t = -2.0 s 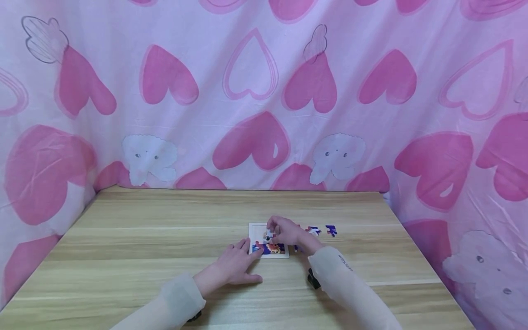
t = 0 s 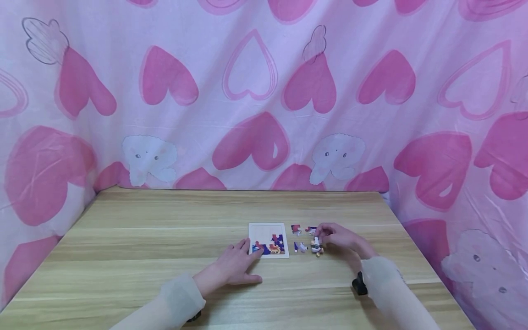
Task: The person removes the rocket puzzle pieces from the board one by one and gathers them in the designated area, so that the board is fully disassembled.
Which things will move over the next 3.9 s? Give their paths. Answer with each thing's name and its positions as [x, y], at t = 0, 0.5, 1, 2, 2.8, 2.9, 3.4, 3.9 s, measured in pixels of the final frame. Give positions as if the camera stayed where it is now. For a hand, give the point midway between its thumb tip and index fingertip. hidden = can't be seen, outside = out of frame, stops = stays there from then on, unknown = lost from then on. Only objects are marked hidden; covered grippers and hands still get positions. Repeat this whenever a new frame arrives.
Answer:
right hand: [320, 242] [323, 243] [323, 242] [291, 242] [276, 242] stops

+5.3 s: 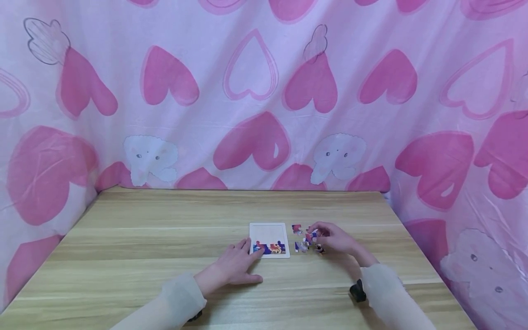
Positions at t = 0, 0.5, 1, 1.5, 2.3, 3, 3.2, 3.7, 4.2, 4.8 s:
red and purple puzzle piece: [312, 237] [330, 242] [337, 244] stops
right hand: [313, 239] [334, 242] [342, 246] [341, 244] [308, 241] [295, 242] [286, 243] [275, 248] stops

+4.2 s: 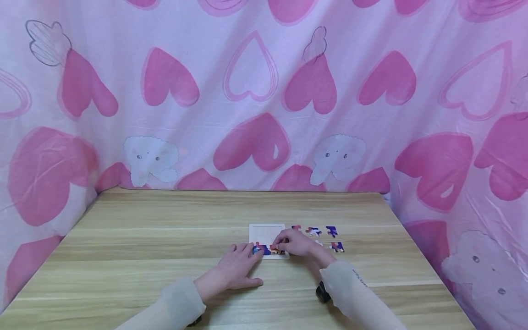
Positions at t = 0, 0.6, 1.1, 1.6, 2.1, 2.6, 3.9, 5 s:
blue and red corner puzzle piece: [257, 248] [257, 248] [257, 248] [257, 248] [258, 249] [260, 245] [300, 259] [303, 268]
right hand: [275, 249] [275, 249] [267, 243] [259, 243] [259, 244] [262, 239] [301, 253] [293, 250]

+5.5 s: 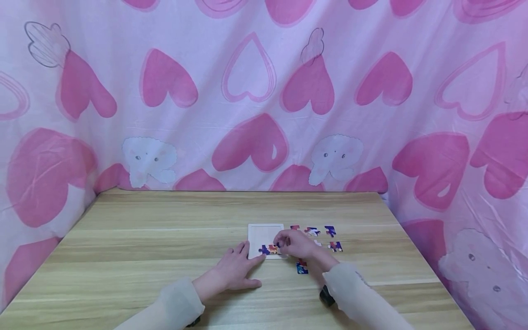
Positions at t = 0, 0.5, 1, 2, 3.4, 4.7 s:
purple and orange edge puzzle piece: [267, 249] [267, 249] [267, 250] [266, 250] [271, 245] [318, 257]
right hand: [276, 250] [273, 250] [272, 250] [271, 251] [277, 244] [324, 255]

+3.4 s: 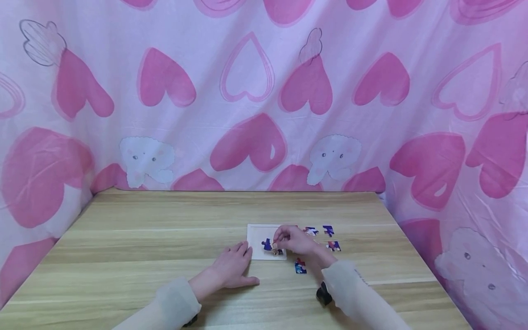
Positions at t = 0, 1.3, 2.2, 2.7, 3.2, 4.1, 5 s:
purple and orange edge puzzle piece: [269, 245] [316, 257] [321, 267] stops
right hand: [275, 244] [322, 255] [328, 258] [307, 248] [289, 247] [276, 250] [280, 245]

